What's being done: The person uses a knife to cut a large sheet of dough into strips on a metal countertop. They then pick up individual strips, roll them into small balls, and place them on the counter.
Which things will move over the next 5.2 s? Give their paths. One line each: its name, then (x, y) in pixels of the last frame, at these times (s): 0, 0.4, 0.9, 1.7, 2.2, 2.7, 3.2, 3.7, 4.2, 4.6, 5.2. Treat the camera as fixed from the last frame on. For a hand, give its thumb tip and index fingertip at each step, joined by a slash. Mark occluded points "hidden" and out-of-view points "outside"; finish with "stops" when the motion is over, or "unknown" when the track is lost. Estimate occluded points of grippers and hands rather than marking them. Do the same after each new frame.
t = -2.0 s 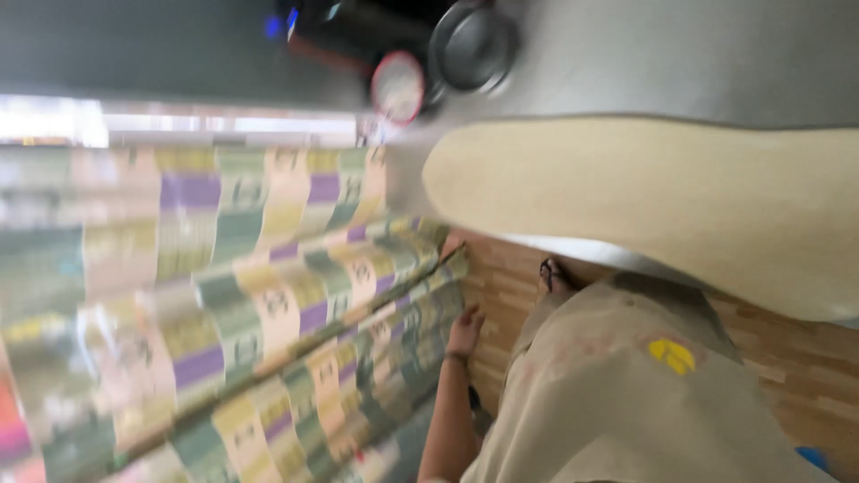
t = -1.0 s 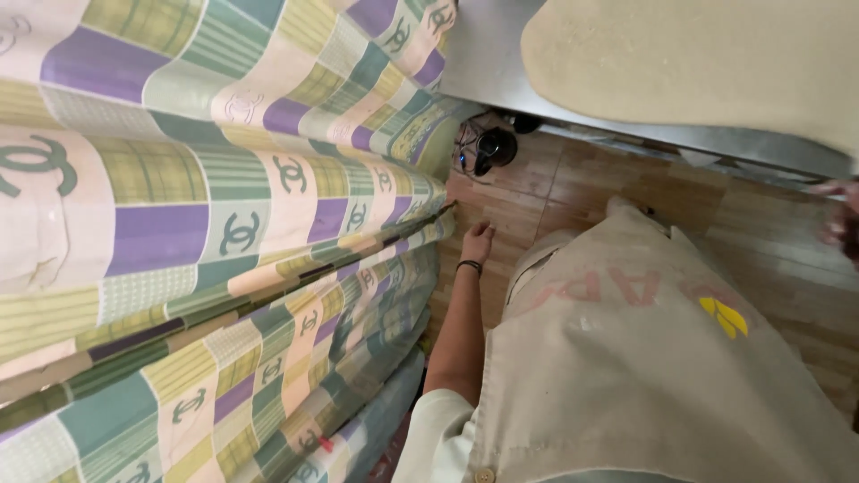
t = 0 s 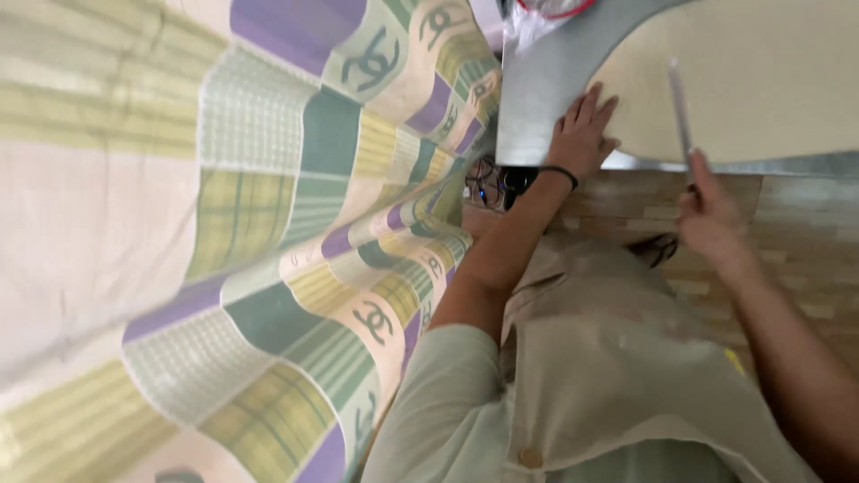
black-handled knife: (682, 123) (658, 169) (634, 214) (642, 132) (608, 44) (617, 158) (641, 17) (657, 203) (690, 216) (717, 226) hidden
left hand: (615, 142)/(614, 98) (606, 165)/(606, 127) (599, 144)/(603, 116) (620, 127)/(614, 99) (595, 140)/(598, 107) (599, 150)/(596, 119) (615, 151)/(623, 116) (623, 129)/(623, 105) (659, 165)/(676, 132) (687, 129)/(681, 125) (703, 123)/(719, 86)
right hand: (686, 200)/(692, 153) (614, 84)/(640, 60) (648, 283)/(648, 239) (645, 182)/(654, 138) (614, 100)/(620, 66) (621, 210)/(626, 171) (641, 71)/(649, 35) (667, 254)/(670, 218) (709, 41)/(703, 9) (727, 271)/(727, 250) (748, 29)/outside

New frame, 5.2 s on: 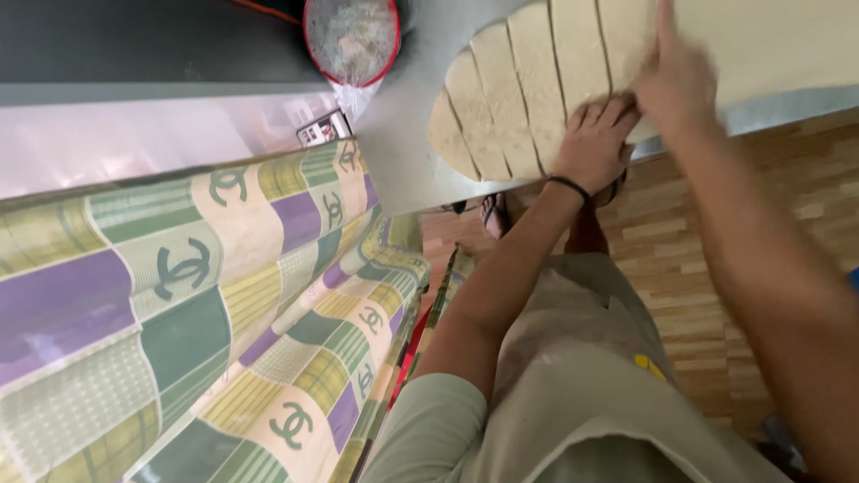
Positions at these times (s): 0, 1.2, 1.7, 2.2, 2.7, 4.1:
black-handled knife: hidden (771, 216) outside outside (834, 176) outside
left hand: (628, 147)/(641, 107) (713, 125)/(722, 81) (711, 117)/(732, 75) (772, 123)/(796, 72) (794, 92)/(797, 64) outside
right hand: (659, 55)/outside (770, 281)/(782, 243) (758, 111)/(790, 33) outside (846, 276)/(853, 204) outside

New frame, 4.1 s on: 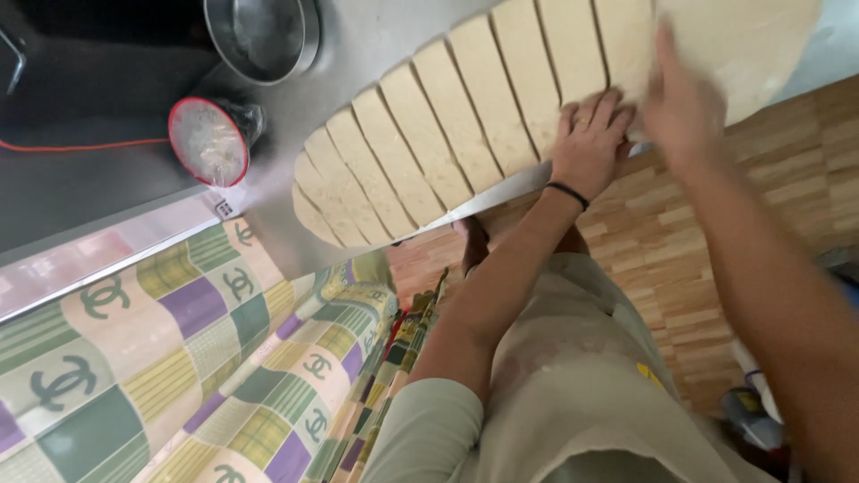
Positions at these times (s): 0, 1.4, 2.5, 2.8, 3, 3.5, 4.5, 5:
black-handled knife: (655, 13) (834, 148) (786, 103) outside outside outside outside outside
left hand: (624, 139)/(629, 110) (757, 113)/(752, 46) (739, 109)/(739, 59) (736, 94)/(740, 38) (731, 80)/(735, 36) outside (491, 6)/(469, 3) outside
right hand: (659, 82)/(667, 19) (831, 240)/(849, 195) (778, 176)/(795, 123) outside outside outside unknown

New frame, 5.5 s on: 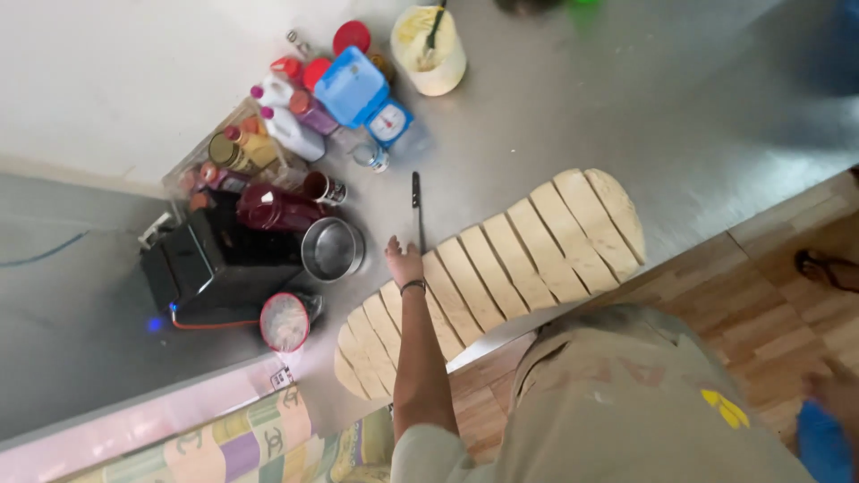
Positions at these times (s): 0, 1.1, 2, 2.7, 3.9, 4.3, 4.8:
dough strip: (619, 212) (626, 227) (670, 177) (668, 209) (701, 228) (666, 172) (681, 184)
left hand: (411, 248)/(395, 240) (540, 367)/(530, 356) (657, 201)/(643, 178) (650, 222)/(642, 210) (701, 241)/(678, 207) (678, 165)/(657, 142) (664, 155)/(649, 136)
right hand: (805, 372)/(807, 341) (609, 212)/(611, 205) unknown

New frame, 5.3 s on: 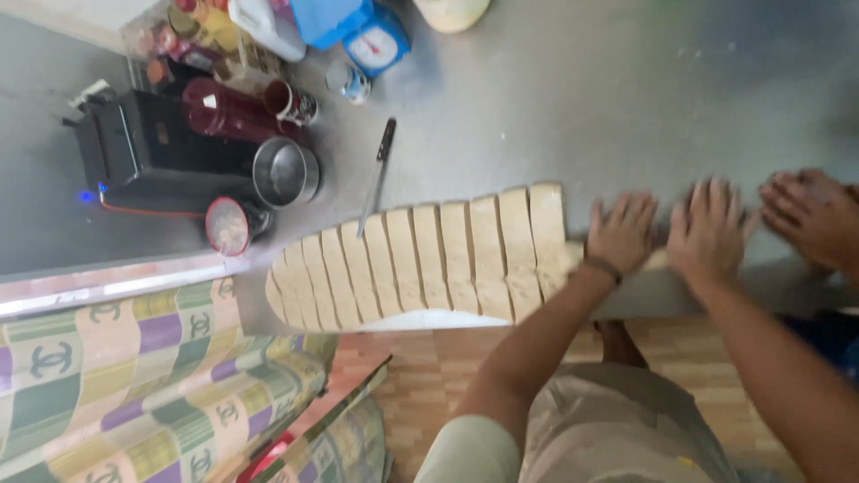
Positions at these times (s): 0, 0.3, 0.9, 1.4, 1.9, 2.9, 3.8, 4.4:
dough strip: (655, 259) (653, 298) (620, 246) (619, 267) (648, 272) (574, 291) (528, 284) (568, 278)
left hand: (658, 233)/(654, 204) (648, 305)/(643, 262) (586, 260)/(574, 256) (569, 283)/(570, 264) (653, 247)/(640, 213) (571, 292)/(587, 257) (533, 295)/(509, 243) (581, 277)/(577, 274)
right hand: (679, 214)/(700, 189) (666, 290)/(680, 255) (639, 200)/(652, 181) (655, 230)/(668, 202) (663, 287)/(669, 253) (590, 310)/(578, 288) (525, 286)/(512, 252) (556, 242)/(571, 244)

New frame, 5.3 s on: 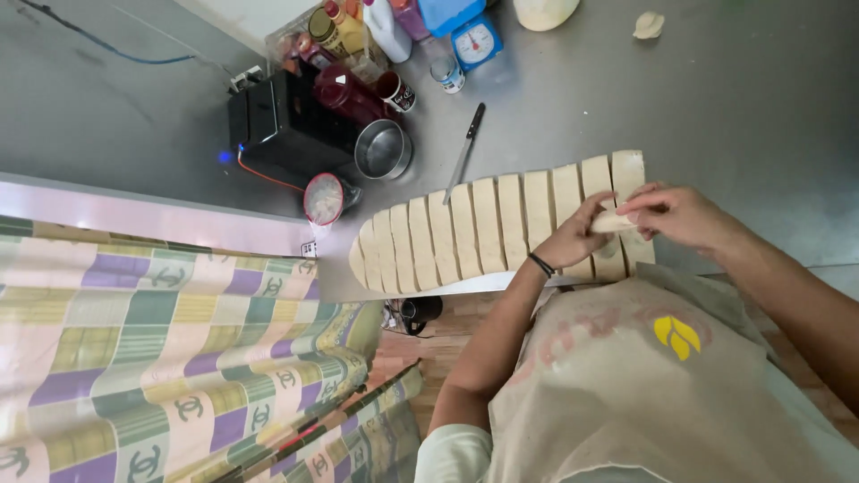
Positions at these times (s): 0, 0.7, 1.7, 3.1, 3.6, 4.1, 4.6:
dough strip: (612, 223) (632, 202) (602, 208) (614, 207) (631, 177) (714, 77) (631, 215)
small dough ball: hidden (652, 173) (634, 47) stops
left hand: (613, 236)/(619, 190) (642, 224)/(650, 206) (589, 224)/(597, 151) (616, 223)/(617, 176) (625, 201)/(631, 195) (639, 201)/(633, 152) (623, 228)/(630, 180)
right hand: (629, 211)/(619, 202) (631, 167)/(648, 172) (596, 218)/(591, 187) (630, 199)/(624, 189) (621, 174)/(624, 163) (724, 80)/(741, 51) (638, 203)/(623, 195)

